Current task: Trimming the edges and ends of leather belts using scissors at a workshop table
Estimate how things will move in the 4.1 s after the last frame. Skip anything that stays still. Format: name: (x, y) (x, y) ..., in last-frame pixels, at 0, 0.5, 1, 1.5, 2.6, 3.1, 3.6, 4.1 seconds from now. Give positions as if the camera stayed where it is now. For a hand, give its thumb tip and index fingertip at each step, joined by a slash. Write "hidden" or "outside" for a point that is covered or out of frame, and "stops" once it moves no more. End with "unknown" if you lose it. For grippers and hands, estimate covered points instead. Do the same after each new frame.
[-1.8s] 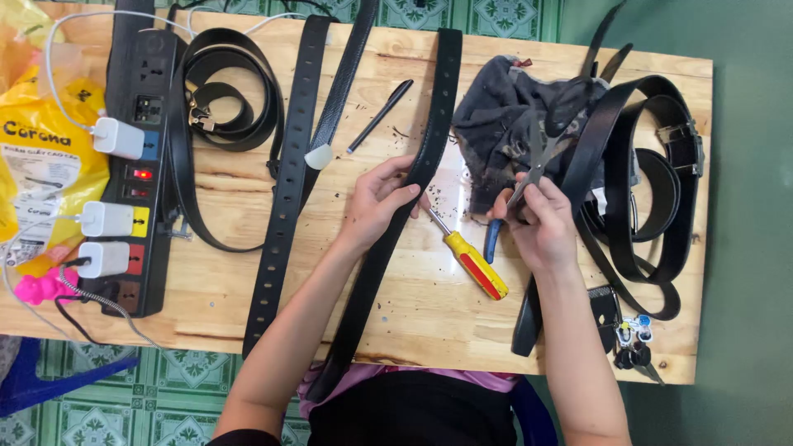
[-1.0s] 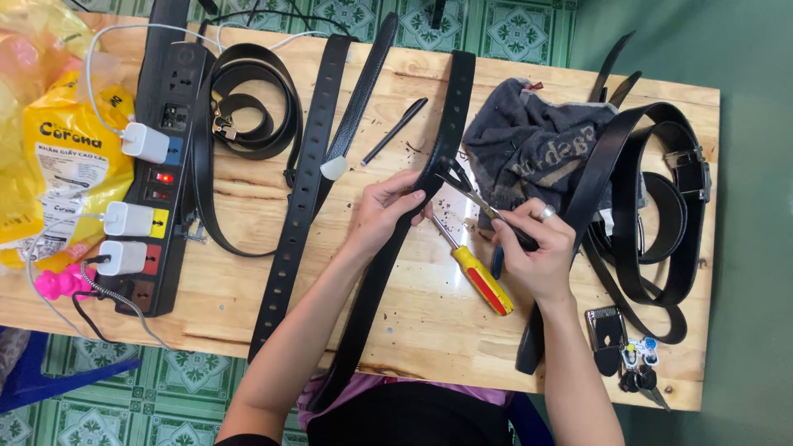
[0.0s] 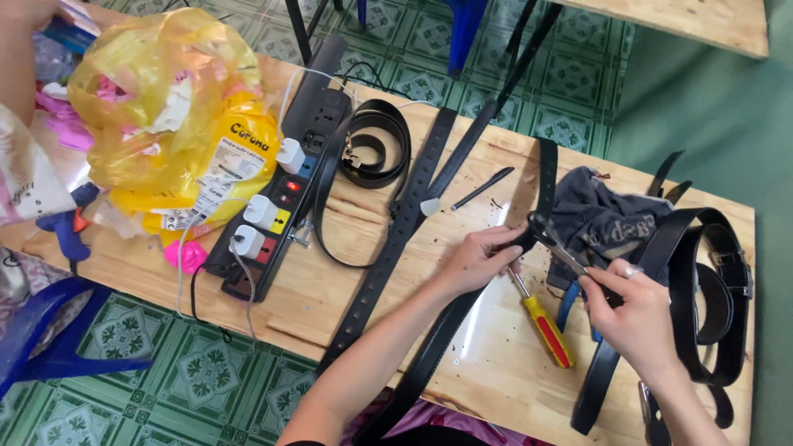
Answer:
black-handled scissors: (566, 258) (578, 263) (574, 254) (583, 248) (577, 250) (576, 252) (569, 240) (572, 246)
left hand: (521, 251)/(530, 226) (526, 254)/(542, 229) (525, 247)/(538, 222) (523, 252)/(540, 227) (520, 244)/(535, 221) (517, 241)/(531, 219) (511, 236)/(527, 212) (515, 242)/(534, 217)
right hand: (583, 278)/(583, 274) (587, 278)/(593, 257) (606, 284)/(594, 264) (614, 238)/(606, 247) (592, 251)/(591, 293) (610, 264)/(611, 257) (609, 249)/(608, 241) (586, 288)/(600, 246)

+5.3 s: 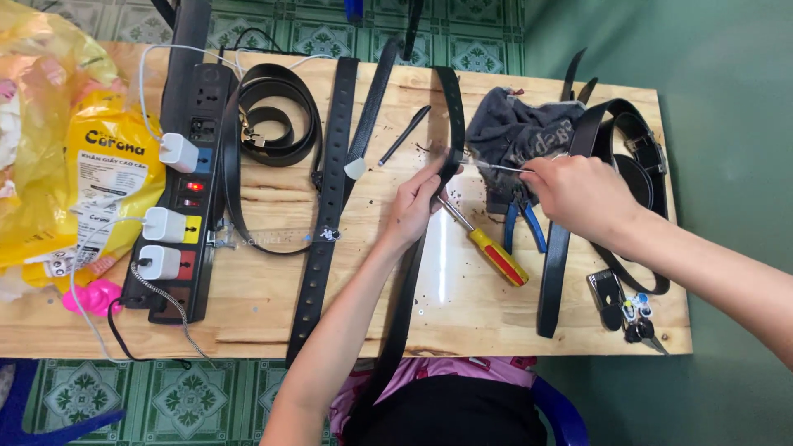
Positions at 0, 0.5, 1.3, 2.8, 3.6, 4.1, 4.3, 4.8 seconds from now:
black-handled scissors: (491, 166) (487, 169) (481, 176) (492, 170) (487, 174) (492, 178) (496, 180) (507, 220)
left hand: (438, 172)/(449, 148) (438, 179)/(448, 149) (432, 179)/(444, 149) (435, 178)/(447, 151) (437, 175)/(450, 148) (438, 175)/(451, 147) (441, 176)/(455, 152) (453, 187)/(469, 161)
right hand: (529, 177)/(534, 176) (516, 200)/(509, 175) (523, 185)/(513, 175) (536, 187)/(519, 172) (529, 179)/(516, 166) (508, 199)/(505, 223) (510, 178)/(530, 220) (511, 235)/(495, 237)

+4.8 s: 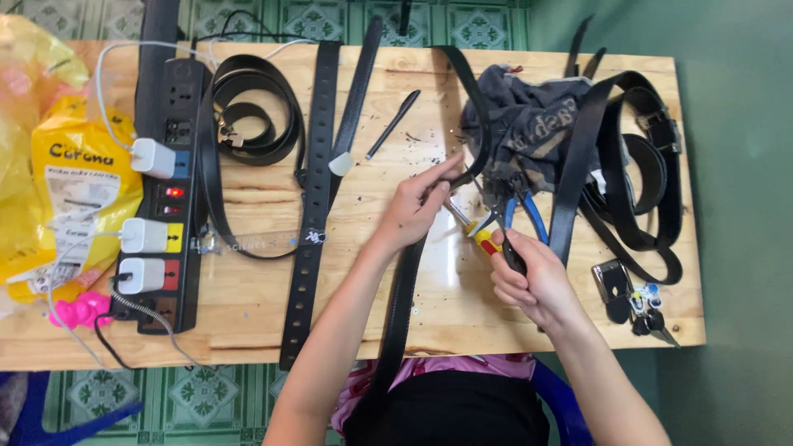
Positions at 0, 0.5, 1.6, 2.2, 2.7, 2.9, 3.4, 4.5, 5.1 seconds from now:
black leather belt strap: (419, 238) (419, 245) (414, 234) (427, 220) (454, 209) (459, 206) (467, 208) (446, 215) (455, 212)
black-handled scissors: (499, 221) hidden (525, 190) (514, 142) stops
left hand: (442, 184)/(459, 155) (453, 182)/(454, 184) (429, 167)/(426, 176) (442, 176)/(449, 160) (471, 191)/(482, 177) (476, 193)/(486, 180) (477, 198)/(489, 188) (471, 205)/(458, 162) (475, 205)/(463, 180)
right hand: (506, 234)/(488, 237) (530, 248)/(529, 250) (557, 216)/(542, 212) (534, 158)/(530, 155) (490, 187)/(499, 176) (496, 183)/(502, 176) (494, 185)/(498, 190) (486, 196)/(478, 178) (505, 180)/(499, 173)

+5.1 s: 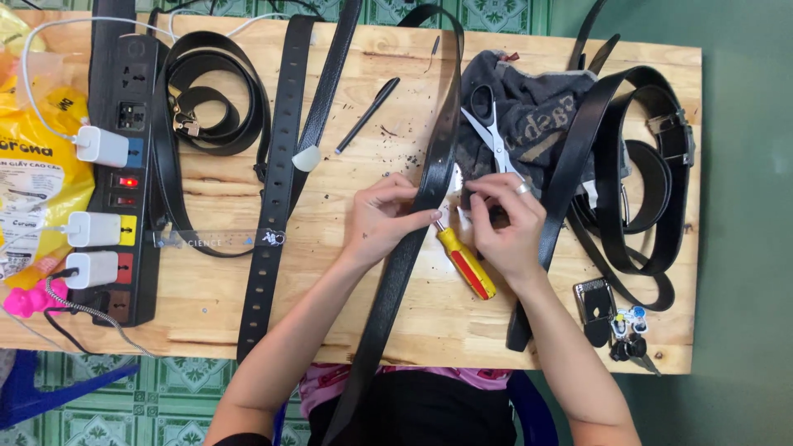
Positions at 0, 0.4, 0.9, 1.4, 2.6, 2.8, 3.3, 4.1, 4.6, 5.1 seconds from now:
black leather belt strap: (419, 223) (419, 222) (428, 229) (433, 231) (443, 232) (440, 230) (430, 228) (436, 230) (423, 224) (424, 224)
left hand: (441, 216)/(429, 188) (444, 214)/(435, 205) (445, 213)/(445, 212) (457, 228)/(453, 214) (458, 236)/(454, 219) (455, 233)/(450, 218) (449, 221)/(448, 211) (456, 229)/(456, 216) (441, 209)/(437, 190) (448, 211)/(440, 189)
right hand: (475, 192)/(467, 184) (444, 211)/(447, 204) (453, 208)/(455, 215) (466, 212)/(466, 217) (464, 213)/(470, 221) (460, 226)/(468, 235) (456, 211)/(456, 209) (468, 211)/(469, 216) (451, 223)/(456, 230) (482, 201)/(470, 206)

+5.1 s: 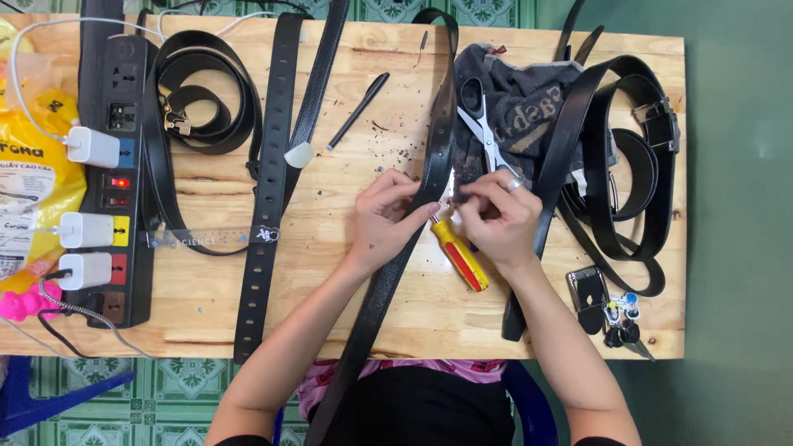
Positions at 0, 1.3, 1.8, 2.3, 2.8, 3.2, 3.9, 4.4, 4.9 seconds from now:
black leather belt strap: (418, 216) (412, 217) (397, 216) (400, 223) (373, 226) (375, 225) (375, 225) (373, 227) (374, 236)
black-handled scissors: (487, 138) (487, 138) (492, 140) (490, 149) (453, 180) (451, 184) (450, 181) (440, 186) (442, 194)
left hand: (441, 202)/(433, 180) (435, 199)/(424, 193) (404, 171)/(408, 172) (413, 187)/(413, 176) (391, 167)/(393, 155) (397, 168)/(397, 164) (398, 169)/(401, 164) (396, 168)/(398, 163) (393, 168)/(393, 145)
right hand: (474, 191)/(463, 196) (479, 180)/(472, 176) (502, 181)/(500, 152) (491, 173)/(503, 152) (467, 191)/(464, 183) (462, 193)/(459, 185) (464, 195)/(461, 185) (461, 197)/(455, 191) (464, 218)/(452, 185)

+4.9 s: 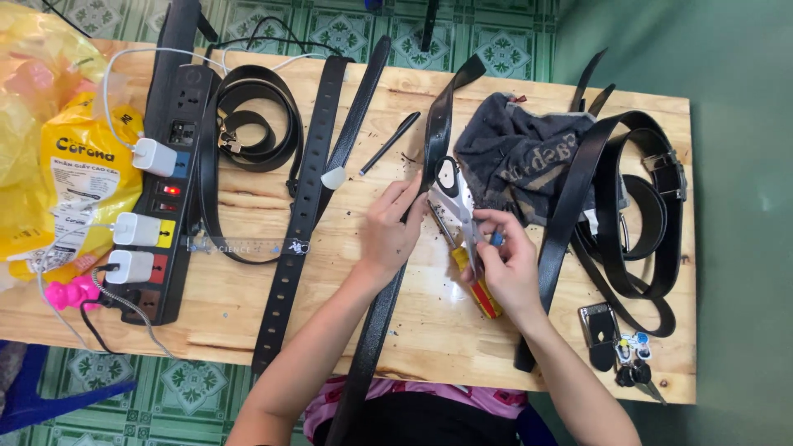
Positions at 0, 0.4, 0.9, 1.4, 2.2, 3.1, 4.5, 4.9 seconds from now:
black leather belt strap: (399, 253) (386, 269) (388, 270) (383, 278) (384, 273) (383, 275) (390, 264) (390, 264)
black-handled scissors: (465, 219) (456, 208) (442, 202) (443, 206) (456, 200) (452, 196) (453, 210) (452, 206)
left hand: (421, 192)/(423, 172) (410, 193)/(412, 166) (400, 188)/(411, 163) (404, 200)/(419, 173) (404, 193)/(413, 165) stops
right hand: (483, 242)/(474, 212) (480, 268)/(470, 221) (464, 229)/(456, 214) (463, 221)/(465, 215) (488, 193)/(490, 194) (485, 240)/(481, 211) (481, 214)/(482, 190) (486, 219)/(481, 204)

